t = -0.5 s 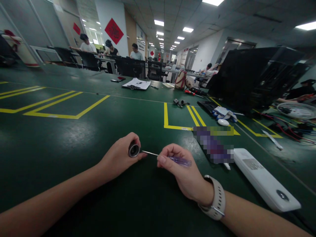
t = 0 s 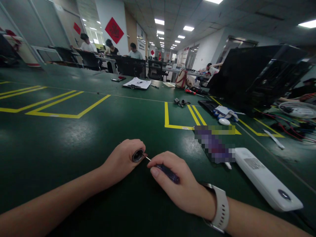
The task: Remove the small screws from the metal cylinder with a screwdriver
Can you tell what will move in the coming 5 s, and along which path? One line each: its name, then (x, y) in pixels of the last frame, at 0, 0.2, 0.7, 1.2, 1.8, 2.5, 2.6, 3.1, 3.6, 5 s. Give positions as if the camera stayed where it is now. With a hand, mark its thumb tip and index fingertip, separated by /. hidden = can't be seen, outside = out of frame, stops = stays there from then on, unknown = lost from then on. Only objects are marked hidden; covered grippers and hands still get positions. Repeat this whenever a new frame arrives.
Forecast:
purple-handled screwdriver: (162, 169) (167, 163) (170, 158) (166, 147) (164, 149) (169, 150) (169, 151) (170, 155) (166, 156) (163, 150)
metal cylinder: (137, 155) (138, 157) (141, 154) (142, 146) (142, 148) (142, 145) (141, 145) (141, 145) (142, 146) (141, 149)
left hand: (144, 155)/(141, 158) (141, 156)/(142, 160) (144, 152)/(145, 155) (146, 146)/(147, 149) (146, 147)/(146, 150) (145, 147)/(146, 148) (145, 146)/(146, 148) (148, 146)/(146, 148) (147, 146)/(146, 148) (148, 147)/(146, 151)
right hand: (153, 172)/(147, 169) (158, 161)/(150, 167) (162, 154)/(155, 157) (168, 143)/(161, 145) (166, 147)/(160, 148) (171, 145)/(168, 149) (170, 145)/(168, 150) (164, 155)/(158, 155) (159, 156)/(154, 155) (166, 148)/(163, 149)

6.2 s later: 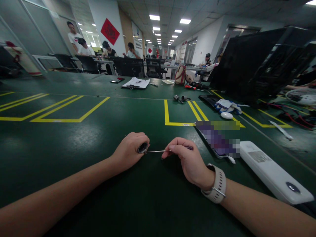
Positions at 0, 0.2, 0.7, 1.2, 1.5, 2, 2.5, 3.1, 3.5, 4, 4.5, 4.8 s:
purple-handled screwdriver: (169, 150) (170, 151) (172, 152) (168, 160) (166, 155) (165, 160) (165, 148) (164, 149) (167, 150) (165, 148) (168, 147) (170, 148)
right hand: (168, 147)/(166, 150) (166, 148)/(164, 154) (168, 149)/(165, 155) (160, 160)/(154, 162) (158, 156)/(154, 159) (159, 159)/(152, 160) (164, 145)/(160, 148) (165, 145)/(161, 146) (161, 150)/(157, 153) (166, 143)/(163, 145) (170, 143)/(170, 147) (167, 146)/(166, 150)

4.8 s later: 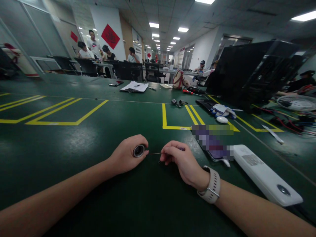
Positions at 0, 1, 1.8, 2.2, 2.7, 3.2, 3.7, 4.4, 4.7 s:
purple-handled screwdriver: (167, 151) (184, 137) (178, 104) (176, 100) (175, 98) (169, 108) (152, 136) (165, 146) (165, 155)
metal cylinder: (139, 151) hidden hidden hidden hidden (100, 130) stops
metal cylinder: (174, 102) (174, 102) (174, 102) (172, 105) (170, 108) (167, 112) (137, 134) (133, 146) (138, 149)
left hand: (147, 151)/(147, 150) (161, 168)/(161, 154) (116, 129)/(116, 133) (115, 126)/(115, 129) (116, 125)/(115, 129) (121, 127)/(126, 125) (140, 135)/(146, 137) (144, 146)/(140, 145) (146, 148)/(142, 150)
right hand: (164, 149)/(163, 154) (188, 133)/(190, 137) (174, 99)/(173, 102) unknown

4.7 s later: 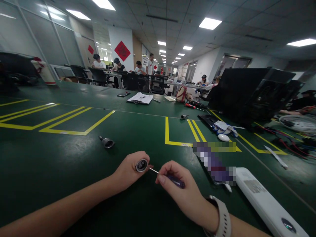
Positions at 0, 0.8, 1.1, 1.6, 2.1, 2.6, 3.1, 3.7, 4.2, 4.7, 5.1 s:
purple-handled screwdriver: (169, 177) (168, 166) (171, 170) (169, 166) (171, 169) (170, 170) (169, 166) (169, 167) (171, 168) (170, 165) (170, 165)
metal cylinder: (142, 165) (147, 159) (148, 160) (147, 159) (147, 158) (147, 160) stops
left hand: (150, 166)/(146, 167) (156, 158)/(150, 162) (155, 157)/(150, 163) (156, 158)/(149, 162) (155, 157)/(149, 162) (155, 158)/(150, 163) stops
right hand: (159, 177)/(159, 181) (168, 164)/(166, 166) (165, 167)/(164, 170) (168, 163)/(166, 166) (166, 166)/(165, 169) (166, 167)/(164, 170) (169, 164)/(167, 166) stops

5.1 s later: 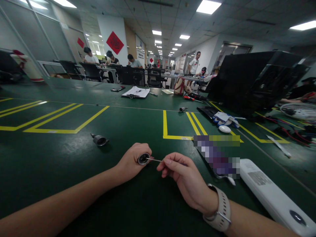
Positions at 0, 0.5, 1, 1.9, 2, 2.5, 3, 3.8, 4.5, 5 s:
purple-handled screwdriver: (167, 163) (169, 165) (168, 160) (167, 162) (167, 162) (168, 161) (169, 161) (176, 165) (165, 153) (165, 157)
metal cylinder: (143, 159) (144, 159) (144, 158) (142, 155) (142, 155) (142, 155) (140, 151) (141, 151) (142, 152) (148, 148)
left hand: (151, 157)/(147, 161) (151, 157)/(147, 161) (152, 157)/(147, 161) (152, 154)/(146, 158) (152, 154)/(146, 158) (151, 154)/(145, 158) (147, 152)/(144, 154) (147, 152)/(144, 154) (147, 151)/(145, 154) (152, 148)/(150, 151)
right hand: (165, 161)/(163, 165) (163, 162)/(162, 166) (166, 158)/(165, 161) (166, 158)/(165, 161) (167, 158)/(165, 161) (170, 158)/(169, 159) (168, 158)/(167, 161) (170, 162)/(172, 168) (158, 153)/(156, 158) (159, 155)/(154, 160)

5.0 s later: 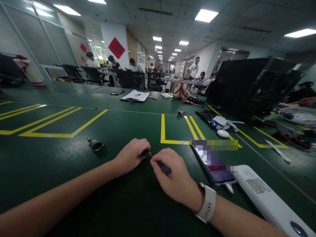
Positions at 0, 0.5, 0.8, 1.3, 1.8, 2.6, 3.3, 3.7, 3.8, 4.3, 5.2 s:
purple-handled screwdriver: (160, 164) (162, 154) (164, 158) (162, 154) (163, 156) (164, 156) (169, 156) (163, 161) (161, 164) (164, 157) (163, 155)
right hand: (154, 162)/(148, 167) (161, 150)/(159, 153) (158, 156)/(154, 158) (162, 151)/(159, 153) (160, 154)/(157, 156) (165, 153)/(163, 154) (166, 153)/(167, 156) (157, 161)/(153, 166) (155, 164)/(150, 168) (158, 156)/(155, 158) (162, 152)/(160, 154)

